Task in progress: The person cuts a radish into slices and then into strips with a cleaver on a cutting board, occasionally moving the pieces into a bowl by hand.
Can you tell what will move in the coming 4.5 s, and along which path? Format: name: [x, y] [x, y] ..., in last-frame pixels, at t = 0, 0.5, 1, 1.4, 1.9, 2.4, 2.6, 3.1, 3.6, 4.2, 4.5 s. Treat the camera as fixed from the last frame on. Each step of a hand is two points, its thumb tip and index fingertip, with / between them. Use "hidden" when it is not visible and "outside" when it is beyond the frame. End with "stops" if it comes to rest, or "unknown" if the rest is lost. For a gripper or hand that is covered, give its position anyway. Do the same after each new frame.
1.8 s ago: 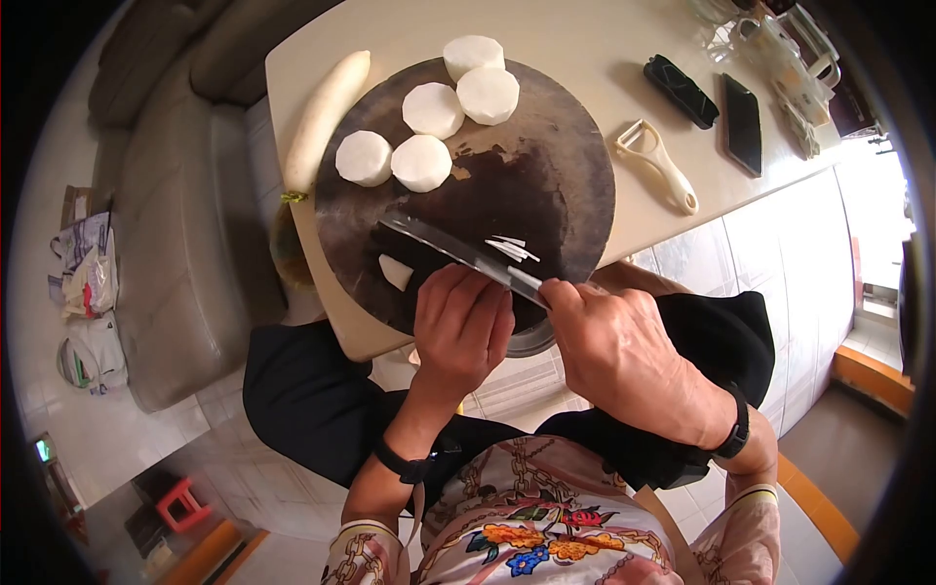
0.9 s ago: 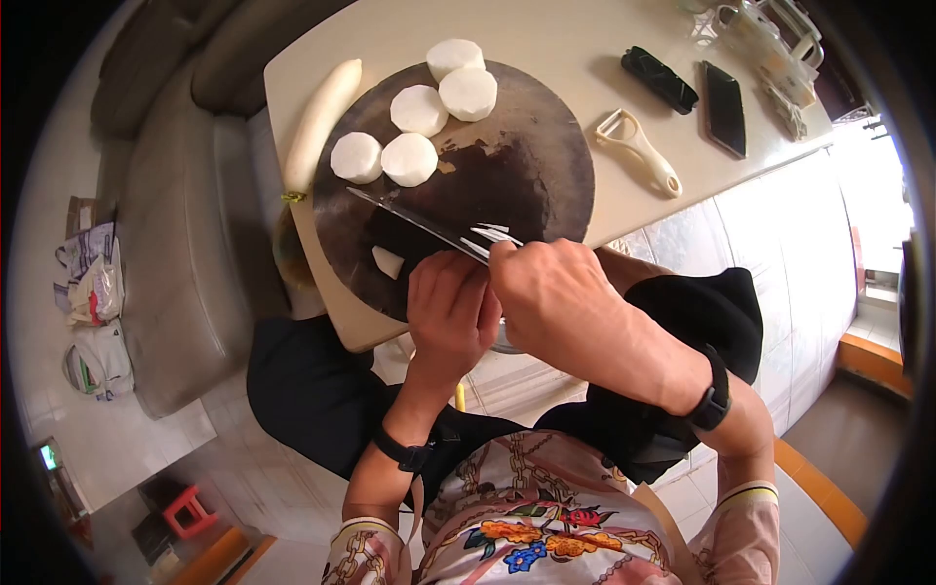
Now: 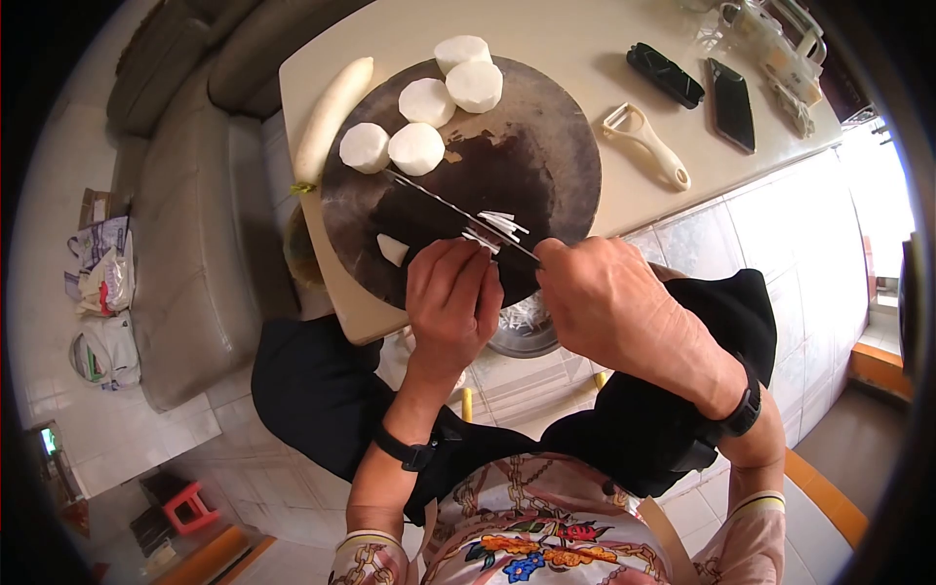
steel cleaver with black handle: [471, 219] [475, 224] [456, 235] [468, 207] [467, 246] [460, 254] [461, 253] [448, 257] [444, 261] [445, 250] [445, 269]
radish slices cut into strips: [483, 238] [479, 241] [487, 244] [477, 270] [477, 255] [489, 235] stops
left hand: [488, 269]/[486, 252] [485, 266]/[487, 251] [491, 271]/[489, 254] [483, 286]/[472, 266] [479, 274]/[476, 259] [478, 274]/[475, 260] [479, 276]/[476, 260] [481, 283]/[479, 266] stops
right hand: [553, 289]/[566, 284] [568, 295]/[574, 289] [536, 291]/[538, 283] [548, 267]/[566, 268] [568, 308]/[575, 304] [574, 320]/[571, 313] [574, 323]/[568, 312] [567, 325]/[553, 307] [556, 325]/[546, 308] [544, 315]/[543, 308] [562, 332]/[550, 317]

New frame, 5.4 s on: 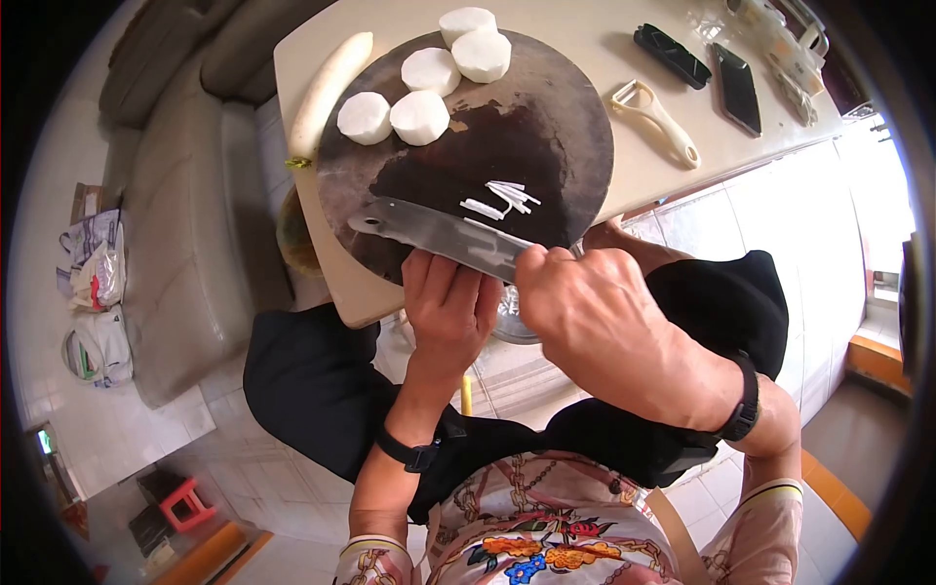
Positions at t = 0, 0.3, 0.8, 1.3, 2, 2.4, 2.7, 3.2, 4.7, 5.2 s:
steel cleaver with black handle: [443, 235] [448, 241] [454, 222] [448, 236] [462, 240] [463, 231] [467, 243] [476, 207] [477, 237] [479, 235]
left hand: [491, 266]/[489, 249] [490, 266]/[489, 245] [485, 268]/[479, 250] [488, 268]/[485, 249] [490, 269]/[485, 247] [487, 266]/[483, 247] [486, 269]/[484, 252] [483, 264]/[485, 240] [480, 262]/[482, 246] [472, 262]/[484, 245]
right hand: [565, 301]/[558, 284] [578, 309]/[568, 290] [565, 292]/[564, 278] [568, 307]/[562, 296] [579, 312]/[571, 297] [587, 303]/[583, 293] [587, 312]/[582, 302] [591, 285]/[593, 282] [594, 297]/[603, 298] [608, 314]/[602, 296]

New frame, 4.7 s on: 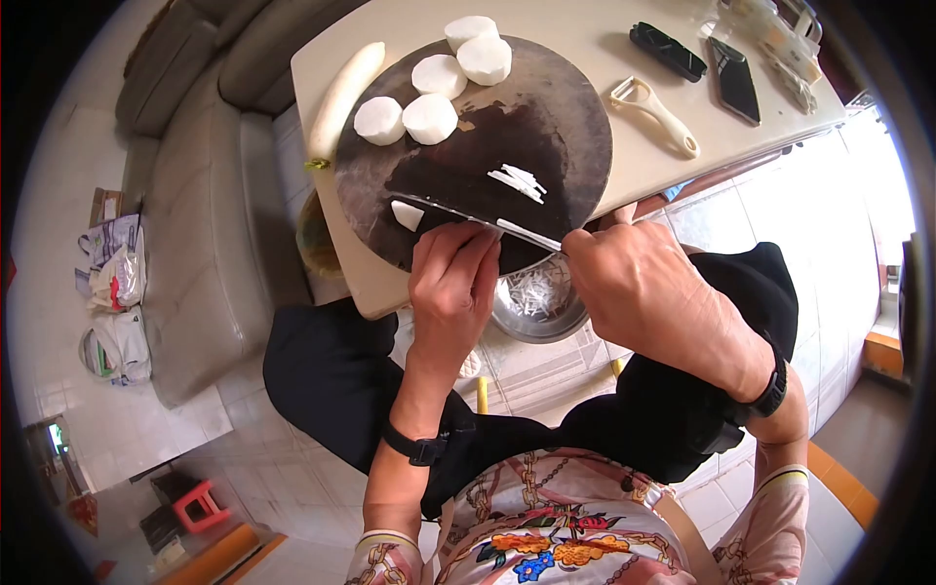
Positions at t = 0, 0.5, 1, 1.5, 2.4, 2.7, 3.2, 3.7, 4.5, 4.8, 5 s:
steel cleaver with black handle: [483, 222] [485, 221] [488, 230] [474, 207] [472, 226] [451, 225] [471, 235] [471, 238] [478, 238] [467, 226] [482, 212]
right hand: [595, 276]/[604, 276] [609, 292]/[603, 275] [605, 294]/[599, 271] [577, 270]/[579, 263] [587, 290]/[584, 283] [563, 288]/[562, 286] [589, 302]/[580, 286] [578, 299]/[583, 286] [594, 310]/[593, 296] [564, 294]/[563, 288] [594, 282]/[593, 273]

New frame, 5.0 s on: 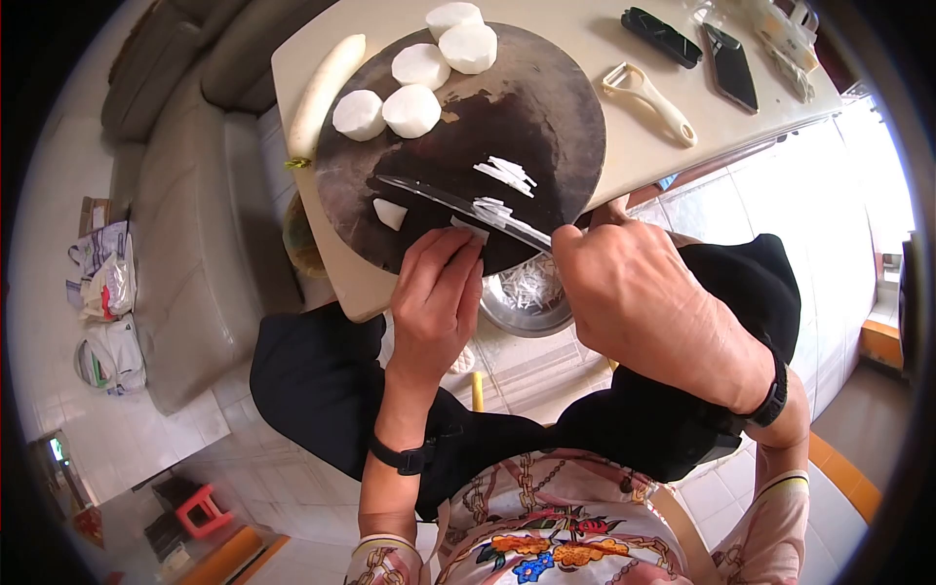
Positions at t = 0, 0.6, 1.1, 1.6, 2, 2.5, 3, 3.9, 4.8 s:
steel cleaver with black handle: [468, 209] [448, 227] [459, 234] [465, 227] [451, 233] [468, 192] [472, 167] [533, 148] [519, 286]
radish slices cut into strips: [502, 184] [502, 184] [502, 184] [502, 184] [502, 184] [502, 184] [502, 184] [502, 184] [469, 301]
left hand: [476, 263]/[478, 242] [476, 264]/[478, 243] [472, 268]/[473, 250] [474, 263]/[475, 244] [473, 265]/[476, 245] [475, 265]/[472, 248] [397, 234]/[415, 195] [390, 288]/[411, 259] [434, 289]/[446, 281]
right hand: [590, 281]/[588, 273] [559, 300]/[548, 284] [579, 310]/[580, 305] [580, 295]/[588, 292] [554, 289]/[554, 279] [562, 257]/[585, 259] [560, 245]/[585, 275] [622, 218]/[647, 223] [620, 324]/[632, 318]

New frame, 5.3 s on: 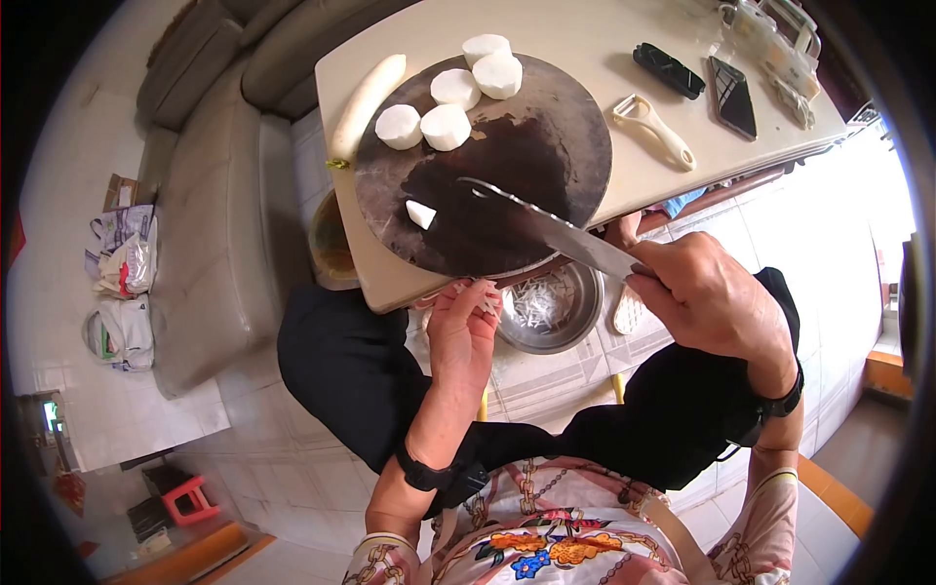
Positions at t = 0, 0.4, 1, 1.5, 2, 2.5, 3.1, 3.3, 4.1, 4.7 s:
steel cleaver with black handle: [553, 231] [567, 195] [570, 204] [635, 138] [592, 133] [518, 164] [485, 189] [494, 178] [555, 138] [574, 157]
small radish wedge: [420, 215] [420, 215] [420, 215] [420, 215] [420, 215] [423, 215] [468, 237] stops
radish slices cut into strips: [483, 303] [517, 308] [527, 300] [544, 305] stops
left hand: [478, 282]/[465, 285] [515, 299]/[509, 295] [529, 295]/[522, 282] [531, 317]/[526, 314] [570, 320]/[572, 314] [439, 232]/[430, 201] [477, 248]/[465, 231] [480, 249]/[455, 225] [559, 308]/[543, 269] [510, 266]/[501, 249]
right hand: [639, 287]/[646, 281] [656, 269]/[663, 264] [651, 285]/[663, 283] [685, 220]/[693, 226] [666, 237]/[669, 231] [602, 249]/[621, 251] [581, 253]/[581, 244] [570, 254]/[584, 256] [615, 224]/[617, 243] [627, 229]/[627, 240]

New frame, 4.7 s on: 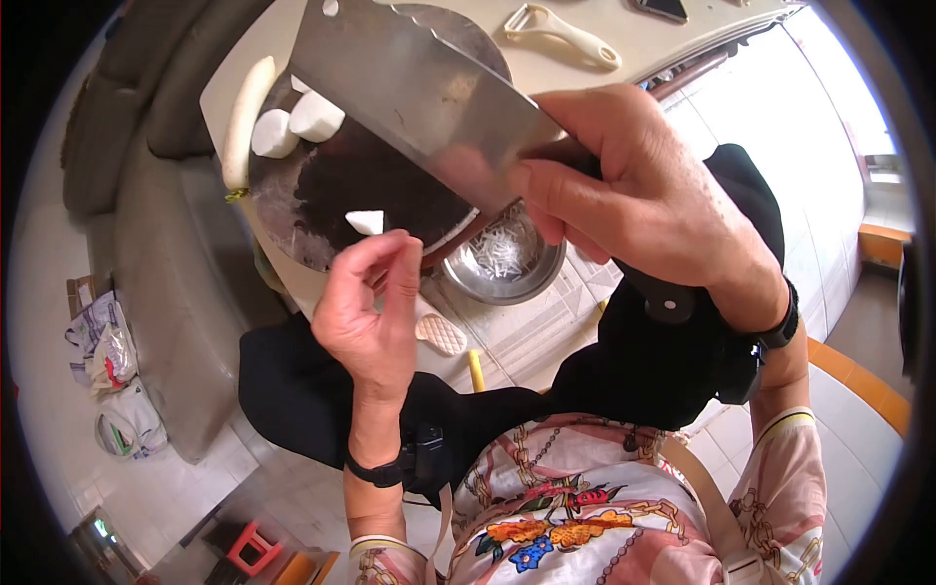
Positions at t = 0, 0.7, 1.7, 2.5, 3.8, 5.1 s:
steel cleaver with black handle: [424, 102] [306, 263] [172, 328] [179, 322] [216, 315] [403, 194]
stainless steel bowl: [503, 249] hidden [521, 263] [521, 285] [496, 253] [496, 253]
left hand: [415, 250]/[400, 233] [234, 287]/[251, 262] [164, 354]/[172, 323] [156, 348]/[169, 323] [193, 338]/[191, 327] [352, 281]/[339, 262]
right hand: [524, 168]/[534, 181] [445, 299]/[381, 238] [565, 298]/[557, 293] [555, 309]/[550, 302] [508, 268]/[517, 263] [532, 264]/[496, 222]

